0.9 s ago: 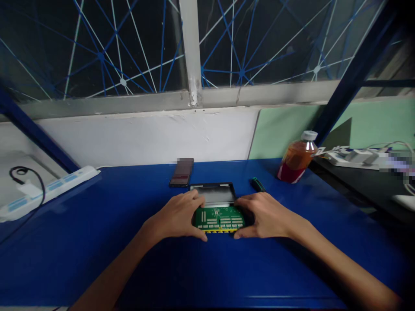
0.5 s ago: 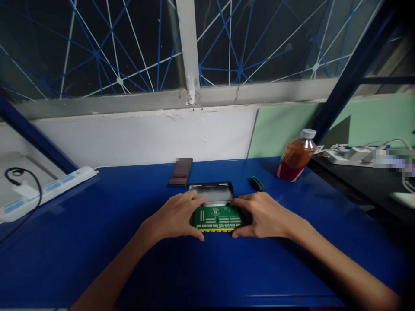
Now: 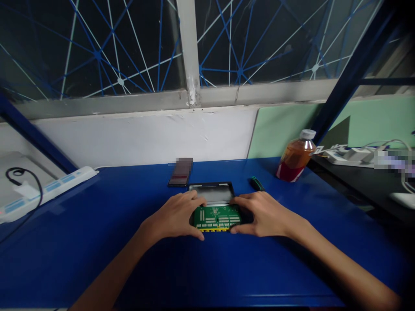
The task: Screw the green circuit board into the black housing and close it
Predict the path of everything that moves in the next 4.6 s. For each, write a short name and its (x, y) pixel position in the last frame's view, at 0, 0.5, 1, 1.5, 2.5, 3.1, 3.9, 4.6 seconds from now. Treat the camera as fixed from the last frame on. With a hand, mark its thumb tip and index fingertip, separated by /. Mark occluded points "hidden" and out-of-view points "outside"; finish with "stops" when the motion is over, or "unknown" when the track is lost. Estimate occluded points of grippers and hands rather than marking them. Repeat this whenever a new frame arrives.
green and black screwdriver: (257, 185) (258, 183) (259, 182) (267, 168) (255, 174) (247, 177) stops
left hand: (204, 242)/(206, 209) (215, 239)/(215, 206) (217, 238)/(217, 210) (218, 238)/(218, 210) (225, 223)/(224, 212) (224, 217)/(223, 223) (227, 215)/(222, 219) (226, 216)/(226, 212)
right hand: (235, 230)/(231, 206) (251, 178)/(258, 179) (252, 181)/(259, 181) (267, 163)/(267, 164) (260, 166)/(259, 167) (252, 172)/(251, 172) (252, 180)/(256, 172) (249, 184)/(254, 172)

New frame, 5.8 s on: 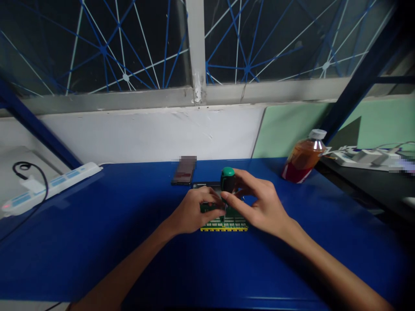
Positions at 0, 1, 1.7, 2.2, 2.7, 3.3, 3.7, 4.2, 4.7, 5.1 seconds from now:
green and black screwdriver: (227, 184) (225, 193) (226, 190) (223, 189) (227, 191) (226, 190) (227, 192) (228, 192) stops
left hand: (225, 212)/(227, 211) (228, 216)/(227, 217) (228, 217)/(228, 216) (229, 214)/(226, 218) (229, 214)/(223, 221) (227, 215)/(228, 218) (229, 213)/(226, 221) (228, 214)/(223, 219) (228, 214)/(225, 219) (226, 214)/(229, 221)
right hand: (227, 197)/(224, 174) (223, 205)/(224, 186) (225, 203)/(224, 170) (227, 204)/(224, 170) stops

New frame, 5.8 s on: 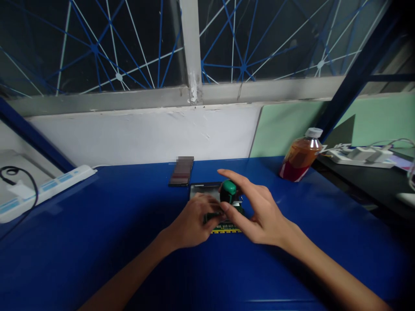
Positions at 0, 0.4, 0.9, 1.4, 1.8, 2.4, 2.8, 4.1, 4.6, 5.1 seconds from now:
green and black screwdriver: (228, 194) (228, 195) (225, 193) (227, 194) (226, 193) (226, 194) (227, 192) (261, 165) (251, 172) (258, 167)
left hand: (226, 217)/(229, 223) (226, 216)/(228, 219) (226, 215)/(223, 218) (225, 216)/(226, 221) (225, 216)/(226, 222) (224, 215)/(225, 225) (225, 215)/(225, 222) (228, 235)/(228, 215) stops
right hand: (227, 207)/(221, 172) (226, 210)/(221, 173) (229, 206)/(222, 174) (228, 207)/(221, 174) (228, 208)/(222, 174) (228, 207)/(219, 175) (226, 206)/(219, 174) (257, 168)/(260, 150) (249, 177)/(247, 157) (254, 172)/(254, 153)

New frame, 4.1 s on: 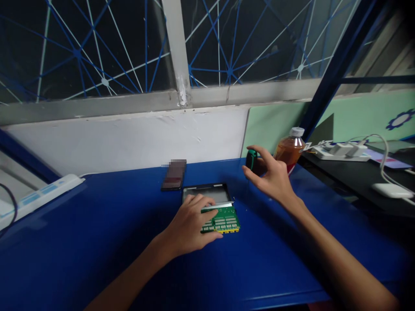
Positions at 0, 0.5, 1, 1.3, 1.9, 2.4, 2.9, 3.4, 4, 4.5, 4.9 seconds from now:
green and black screwdriver: (250, 165) (241, 173) (246, 168) (248, 172) (241, 175) (240, 174) (241, 174) (238, 173) (235, 176) (231, 178) (231, 179)
left hand: (221, 237)/(221, 217) (221, 236)/(221, 217) (221, 236)/(221, 216) (222, 236)/(222, 216) (223, 219)/(225, 223) (221, 215)/(223, 221) (223, 218)/(225, 214) (227, 240)/(225, 209) (226, 238)/(225, 209) stops
right hand: (246, 168)/(248, 151) (239, 177)/(237, 159) (243, 173)/(242, 154) (242, 170)/(244, 153) (235, 172)/(241, 153) (235, 172)/(244, 151) (235, 174)/(244, 150) (233, 179)/(237, 153) (231, 182)/(233, 156) (228, 187)/(229, 159) (229, 187)/(228, 161)

